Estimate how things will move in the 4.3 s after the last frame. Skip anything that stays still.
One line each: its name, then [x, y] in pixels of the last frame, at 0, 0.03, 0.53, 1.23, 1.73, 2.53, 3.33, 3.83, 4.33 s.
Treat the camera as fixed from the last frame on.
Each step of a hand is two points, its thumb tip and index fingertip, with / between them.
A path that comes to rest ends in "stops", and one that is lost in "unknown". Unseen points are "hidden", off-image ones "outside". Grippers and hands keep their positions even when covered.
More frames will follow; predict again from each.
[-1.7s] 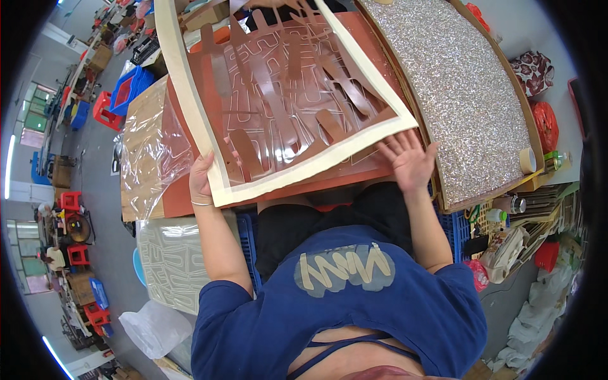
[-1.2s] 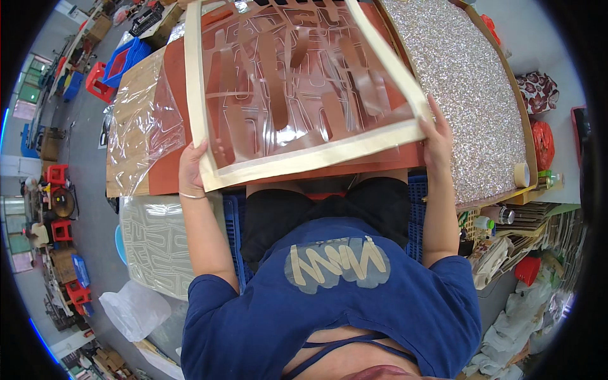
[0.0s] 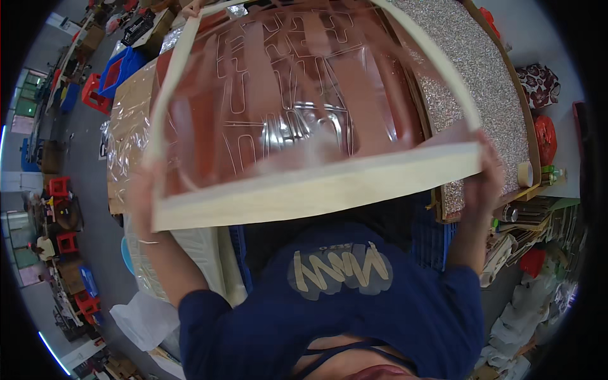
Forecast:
plastic stencil with masking-tape border: [299, 95] [297, 95] [296, 99] [297, 104] [299, 102] [297, 101] [292, 91] [290, 87] [290, 87]
left hand: [155, 160]/[163, 150] [173, 172]/[175, 167] [203, 164]/[207, 164] [211, 167]/[211, 171] [216, 166]/[212, 175] stops
right hand: [482, 151]/[477, 127] [464, 158]/[461, 137] [416, 158]/[414, 147] [404, 163]/[404, 153] [407, 163]/[404, 153] [399, 155]/[394, 139] [272, 172]/[269, 128] [280, 100]/[286, 92] [254, 101]/[268, 84]

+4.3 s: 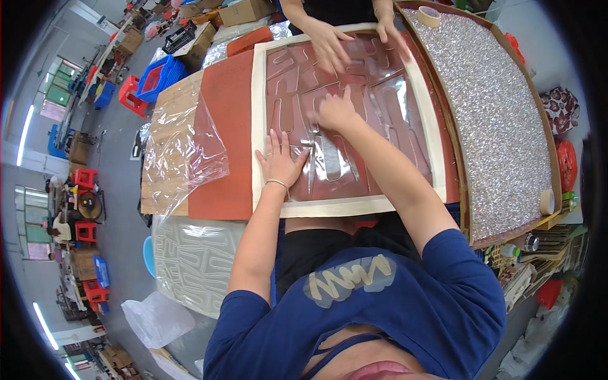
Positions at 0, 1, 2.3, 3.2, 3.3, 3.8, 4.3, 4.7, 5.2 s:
plastic stencil with masking-tape border: [340, 114] [340, 114] [340, 114] [411, 72] [418, 72] [432, 51] [439, 40] [485, 76] [503, 118]
clear adhesive sheet: [340, 116] [340, 116] [340, 116] [439, 83] [445, 82] [450, 55] [452, 43] [505, 84] [498, 142]
left hand: [306, 152]/[282, 133] [309, 148]/[283, 127] [273, 144]/[244, 134] [214, 188]/[208, 150] [223, 184]/[218, 144] [232, 197]/[185, 140] [302, 99]/[265, 43] [492, 92]/[491, 41] [582, 157]/[576, 154]
right hand: [310, 118]/[323, 103] [394, 107]/[408, 86] [372, 169]/[381, 142] [507, 165]/[518, 171] [477, 180]/[489, 168] [542, 162]/[549, 177] [484, 74]/[490, 78] [506, 142]/[513, 134] [493, 164]/[492, 149]

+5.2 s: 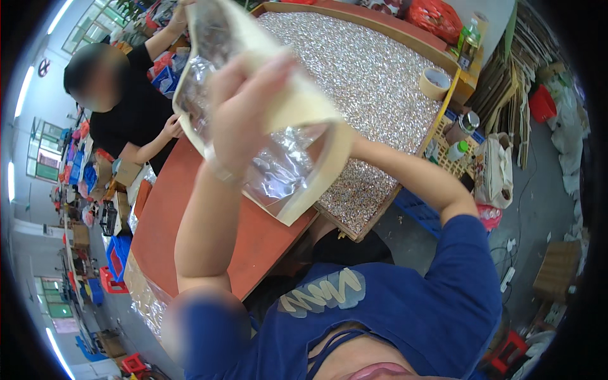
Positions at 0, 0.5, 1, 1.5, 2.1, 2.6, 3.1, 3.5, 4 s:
plastic stencil with masking-tape border: [257, 123] [313, 76] [315, 88] [309, 91] stops
clear adhesive sheet: [266, 152] [313, 76] [315, 88] [309, 91] stops
roll of masking tape: [434, 84] [434, 84] [436, 68] [357, 94] [376, 68] [361, 54] [334, 43] [299, 54] [310, 59]
left hand: [276, 59]/[287, 62] [353, 115]/[329, 92] [339, 148]/[312, 116] unknown
right hand: [310, 148]/[308, 131] [396, 79]/[401, 82] [425, 63]/[440, 52] [362, 103]/[369, 98] [377, 77]/[381, 61] [362, 59]/[363, 48] [337, 50]/[336, 37] [301, 63]/[299, 49] [320, 58]/[318, 48]

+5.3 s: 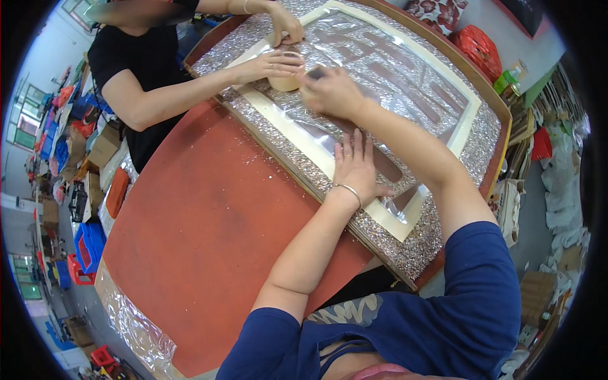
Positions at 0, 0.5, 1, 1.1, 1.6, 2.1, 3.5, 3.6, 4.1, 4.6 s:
roll of masking tape: [315, 83] [429, 111] [412, 128] [427, 107] [386, 141] [373, 138] [316, 89] [301, 80] [381, 100] [332, 88]
right hand: [310, 103]/[300, 79] [421, 112]/[424, 99] [407, 147]/[404, 127] [417, 121]/[416, 102] [381, 161]/[372, 133] [370, 158]/[361, 124] [310, 111]/[294, 83] [295, 104]/[283, 77] [377, 112]/[377, 82] [335, 92]/[331, 70]

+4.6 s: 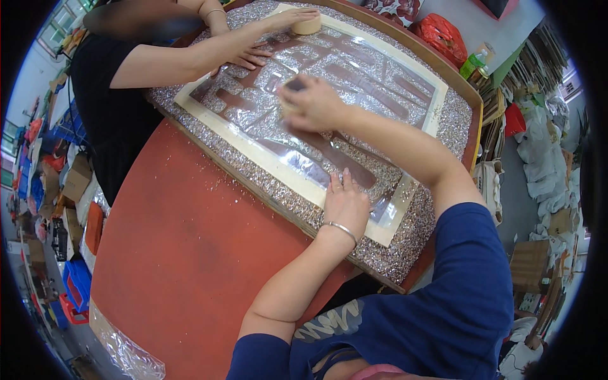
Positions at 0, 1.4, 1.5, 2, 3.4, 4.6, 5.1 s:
plastic stencil with masking-tape border: [318, 104] [318, 104] [318, 104] [318, 104] [318, 104] [330, 99] [326, 107]
clear adhesive sheet: [318, 104] [318, 104] [318, 104] [318, 104] [318, 104] [330, 99] [326, 107]
roll of masking tape: [295, 95] [400, 149] [388, 158] [343, 155] [441, 96] hidden [469, 119]
left hand: [370, 208]/[349, 182] [358, 198]/[325, 155] [354, 193]/[325, 153] [310, 171]/[301, 136] [338, 180]/[313, 150] [409, 203]/[386, 172] [416, 199]/[414, 185]
right hand: [298, 99]/[292, 76] [396, 151]/[392, 120] [381, 182]/[368, 151] [341, 173]/[324, 142] [430, 100]/[435, 80] [435, 55]/[427, 58] [415, 78]/[414, 69]

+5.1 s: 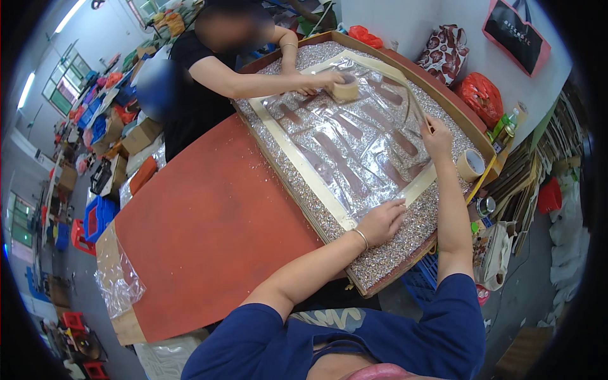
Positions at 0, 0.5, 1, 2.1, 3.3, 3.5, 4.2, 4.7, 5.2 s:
plastic stencil with masking-tape border: [347, 133] [351, 134] [354, 124] [383, 44] [218, 209] [222, 209] [219, 215] [229, 203] [216, 216]
clear adhesive sheet: [347, 133] [353, 133] [358, 121] [402, 38] [198, 223] [201, 224] [200, 233] stops
left hand: [403, 221]/[405, 209] [380, 192]/[378, 185] [392, 192]/[375, 173] [446, 143]/[434, 111] [157, 286]/[170, 278] [162, 301]/[179, 290] [183, 300]/[182, 304] [186, 304]/[183, 293] [183, 294]/[180, 288]
right hand: [422, 122]/[425, 115] [440, 127]/[443, 125] [435, 66]/[433, 56] [519, 10]/[525, 11] [184, 309]/[177, 299] [186, 308]/[188, 304] [185, 259]/[189, 259] [233, 144]/[239, 147] [182, 258]/[183, 261]

